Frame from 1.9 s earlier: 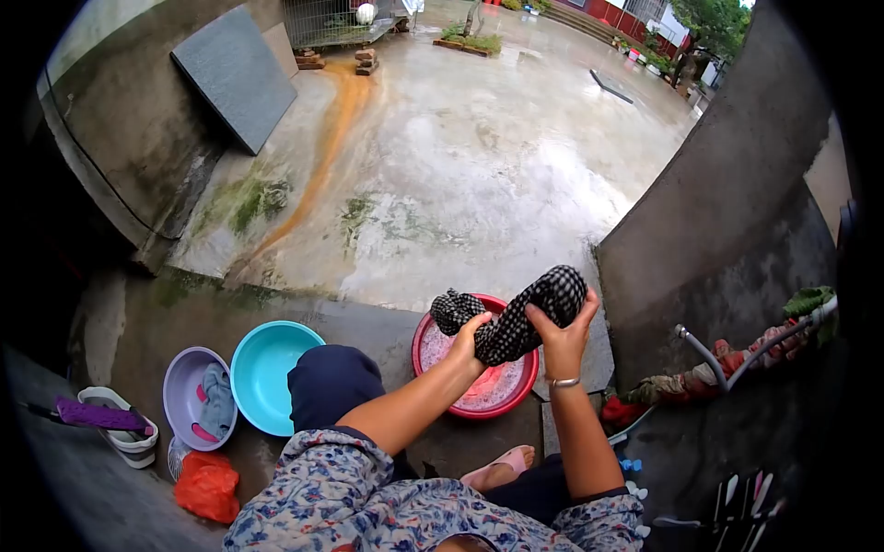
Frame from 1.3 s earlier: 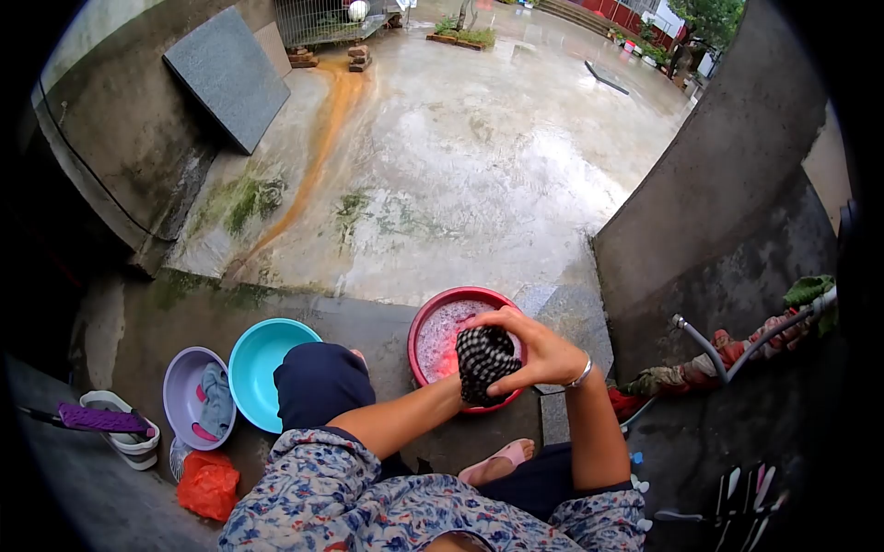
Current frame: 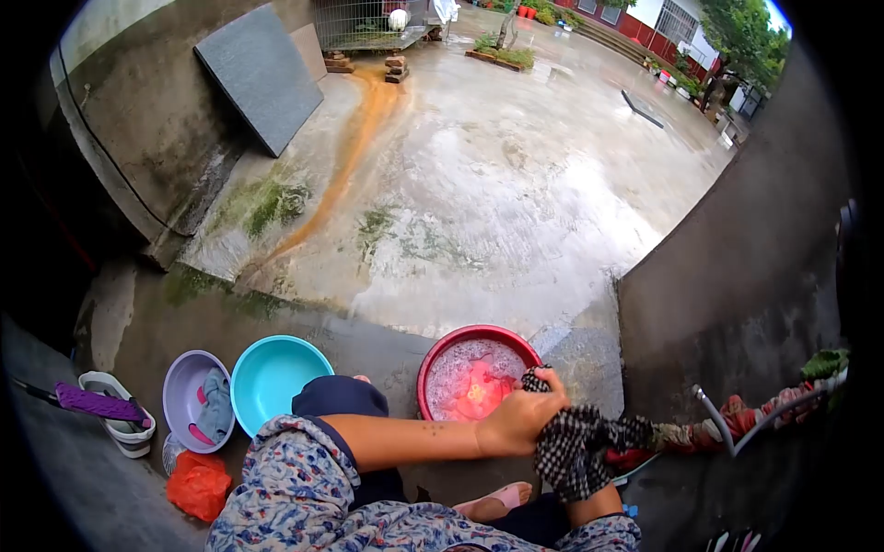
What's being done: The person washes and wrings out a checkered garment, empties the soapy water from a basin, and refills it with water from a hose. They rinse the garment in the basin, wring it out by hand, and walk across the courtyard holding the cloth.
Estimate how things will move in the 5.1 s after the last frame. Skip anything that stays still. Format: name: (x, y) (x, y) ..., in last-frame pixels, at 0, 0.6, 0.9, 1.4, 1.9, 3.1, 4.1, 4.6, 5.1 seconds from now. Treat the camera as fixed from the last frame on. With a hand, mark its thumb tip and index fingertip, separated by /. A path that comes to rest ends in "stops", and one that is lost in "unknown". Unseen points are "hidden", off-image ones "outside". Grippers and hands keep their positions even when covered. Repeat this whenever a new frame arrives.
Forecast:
black and white checkered garment: (573, 442) (560, 381) (491, 317) (370, 254) (435, 328) (516, 336) (281, 390) (291, 369) (291, 369)
left hand: (559, 434)/(566, 411) (547, 385)/(544, 357) (487, 273)/(490, 287) (340, 229)/(359, 232) (431, 295)/(433, 305) (466, 354)/(470, 294) (292, 414)/(276, 390) (406, 356)/(402, 353) (435, 373)/(425, 364)
right hand: (541, 374)/(525, 385) (544, 371)/(529, 363) (583, 358)/(546, 358) (499, 437)/(507, 442) (525, 426)/(539, 428) (575, 330)/(543, 309) (495, 396)/(493, 390) (536, 415)/(556, 407) (541, 404)/(545, 407)

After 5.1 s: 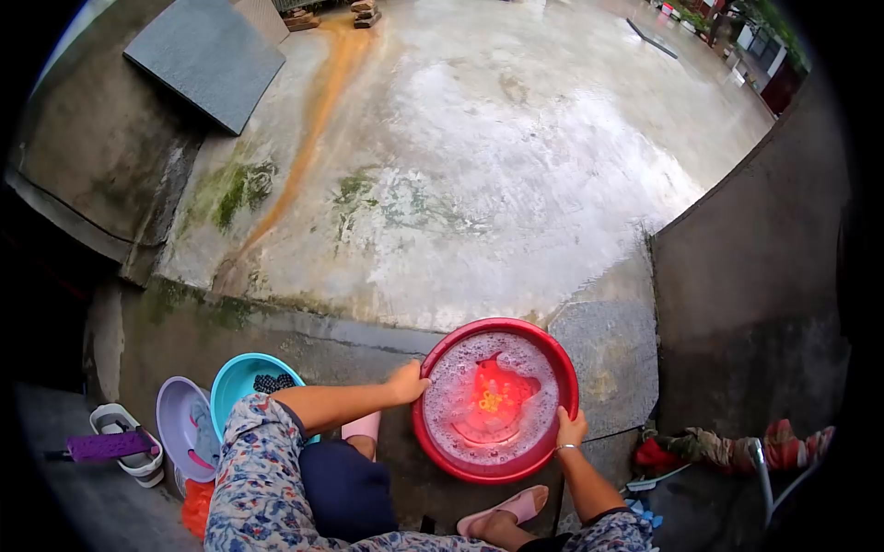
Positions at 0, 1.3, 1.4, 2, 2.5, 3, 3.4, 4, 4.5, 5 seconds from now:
red plastic basin: (495, 400) (521, 247) (531, 272) (583, 430) (454, 236) (549, 372) (585, 365) (594, 399) (603, 385) (606, 386)
left hand: (429, 383)/(416, 370) (434, 219)/(438, 223) (445, 241)/(448, 245) (500, 410)/(511, 413) (382, 274)/(396, 273) (476, 390)/(482, 397) (494, 375)/(501, 363) (519, 358)/(516, 339) (539, 419)/(538, 403) (575, 511)/(580, 488)
right hand: (562, 408)/(568, 410) (599, 237)/(599, 237) (611, 264)/(609, 262) (670, 414)/(671, 409) (504, 138)/(501, 142) (631, 292)/(628, 280) (684, 322)/(687, 293) (624, 438)/(623, 438) (612, 438)/(620, 440) unknown

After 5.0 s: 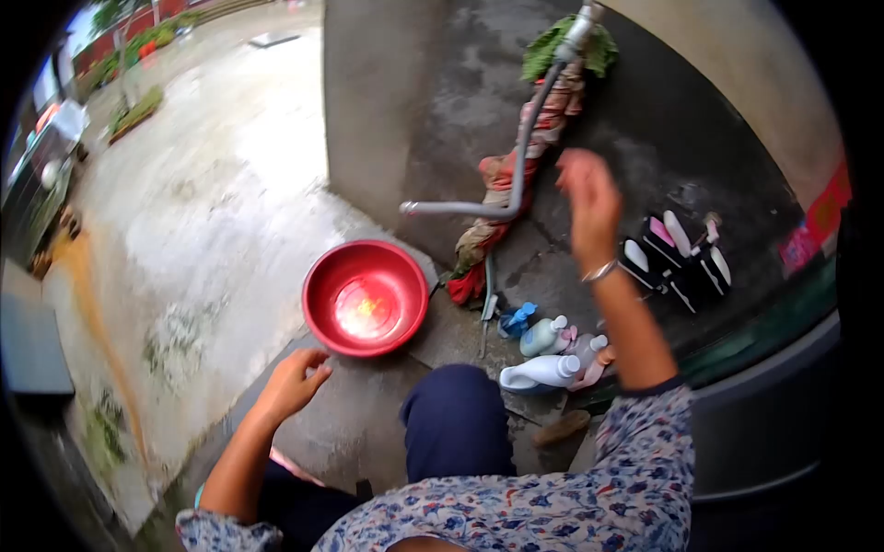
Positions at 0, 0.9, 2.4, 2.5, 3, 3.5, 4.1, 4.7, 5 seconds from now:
red plastic basin: (365, 298) (365, 298) (365, 298) (357, 290) (337, 235) (365, 232) (357, 288) (359, 296) (359, 296)
left hand: (330, 370)/(327, 358) (318, 397)/(313, 388) (318, 415)/(313, 397) (318, 418)/(313, 400) (318, 423)/(315, 406) (318, 424)/(315, 407) (319, 418)/(315, 405) (319, 424)/(313, 413) (328, 418)/(325, 402)
right hand: (576, 168)/(568, 163) outside (419, 320)/(416, 314) (412, 311)/(411, 305) (370, 223)/(374, 209) (399, 220)/(399, 211) (408, 296)/(410, 288) (415, 339)/(425, 337) (464, 267)/(466, 265)

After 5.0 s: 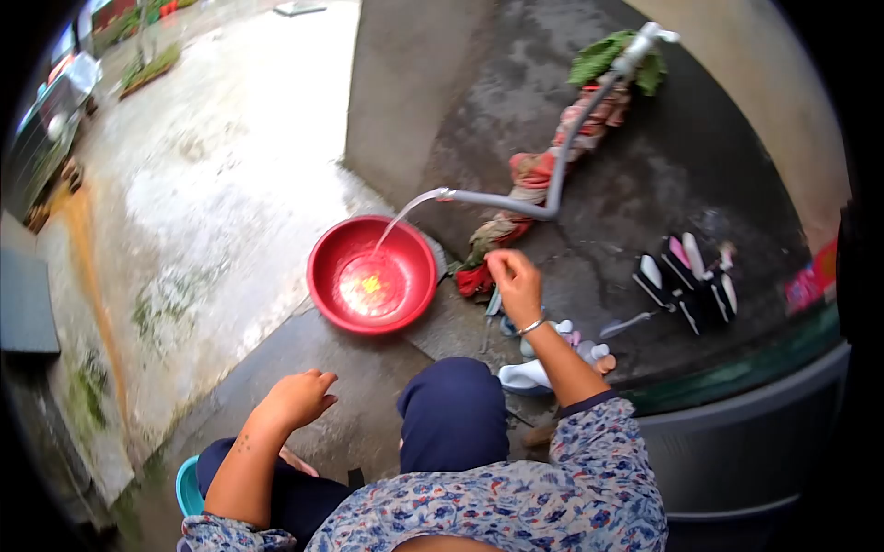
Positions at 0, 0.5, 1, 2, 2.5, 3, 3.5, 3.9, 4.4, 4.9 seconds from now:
black and white checkered garment: (220, 484) (220, 484) (220, 484) (220, 484) (220, 484) (220, 484) (234, 497) (241, 492) (214, 504) (106, 410)
red plastic basin: (372, 275) (372, 275) (372, 275) (372, 275) (369, 257) (376, 254) stops
left hand: (334, 401)/(332, 383) (327, 394)/(325, 378) (324, 394)/(321, 377) (321, 398)/(316, 384) (316, 399)/(309, 388) (240, 357)/(231, 331) (223, 509)/(214, 512) (262, 519)/(244, 516) (190, 522)/(193, 513) (94, 507)/(72, 458)
right hand: (493, 261)/(494, 259) (672, 28)/(669, 30) (674, 31)/(660, 22) (401, 323)/(399, 330) (419, 283)/(418, 287) (403, 325)/(398, 319) (361, 331)/(356, 327) (371, 366)/(368, 359) (366, 362)/(361, 355) (211, 375)/(203, 349)

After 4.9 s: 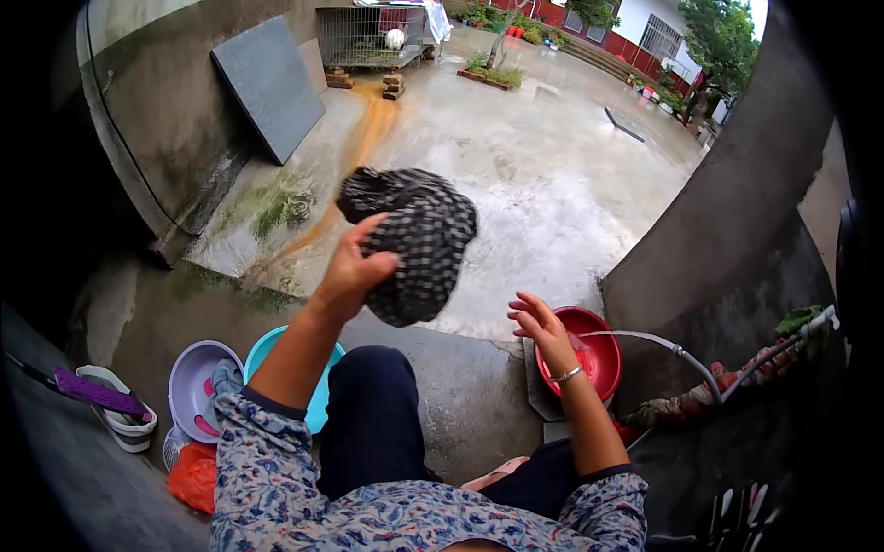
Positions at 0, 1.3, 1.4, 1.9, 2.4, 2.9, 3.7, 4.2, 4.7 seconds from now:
black and white checkered garment: (414, 241) (533, 288) (540, 285) (539, 281) (520, 275) (562, 302) (534, 295) (523, 295) (515, 289)
left hand: (392, 256)/(409, 221) (545, 262)/(568, 283) (552, 264)/(572, 280) (550, 261)/(562, 264) (550, 278)/(544, 267) (533, 254)/(530, 248) (547, 281)/(548, 278) (503, 231)/(504, 237) (467, 220)/(456, 215)
right hand: (523, 314)/(519, 297) (537, 293)/(560, 281) (545, 295)/(567, 282) (583, 283)/(582, 273) (585, 277)/(581, 269) (617, 292)/(597, 272) (601, 286)/(581, 283) (618, 289)/(614, 283) (621, 288)/(614, 281)

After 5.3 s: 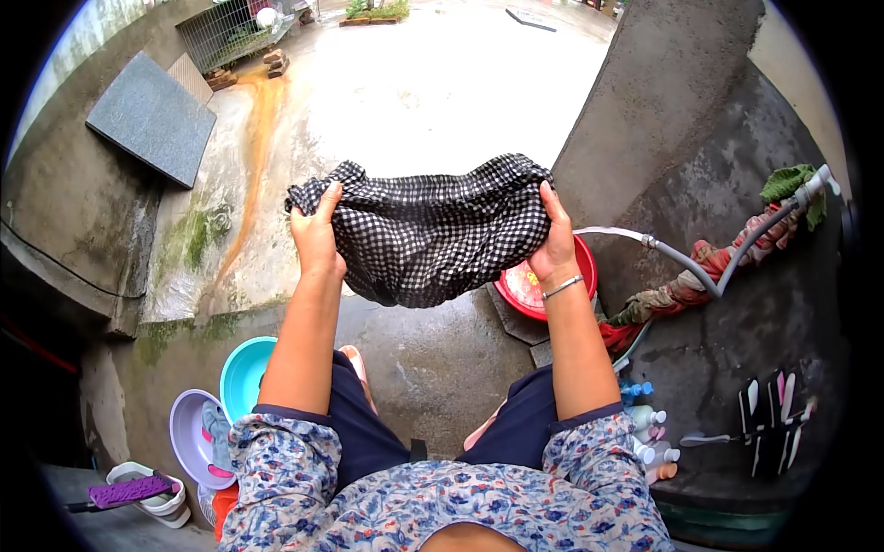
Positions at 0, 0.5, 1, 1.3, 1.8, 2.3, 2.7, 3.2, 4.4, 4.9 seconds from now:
black and white checkered garment: (431, 232) (415, 252) (422, 274) (434, 273) (471, 255) (443, 249) (436, 247) (438, 245) (444, 266) (465, 252)
left hand: (338, 184)/(327, 185) (409, 207)/(440, 206) (430, 207)/(465, 213) (426, 209)/(457, 214) (494, 274)/(464, 220) (431, 202)/(450, 203) (404, 192)/(439, 200) (408, 193)/(409, 192) (392, 199)/(397, 191) (389, 219)/(386, 237)
right hand: (544, 184)/(527, 175) (386, 314)/(372, 280) (469, 219)/(478, 205) (499, 205)/(486, 206) (526, 201)/(510, 203) (509, 197)/(489, 198) (454, 254)/(434, 257) (484, 221)/(456, 222) (461, 248)/(441, 245) (477, 224)/(461, 218)

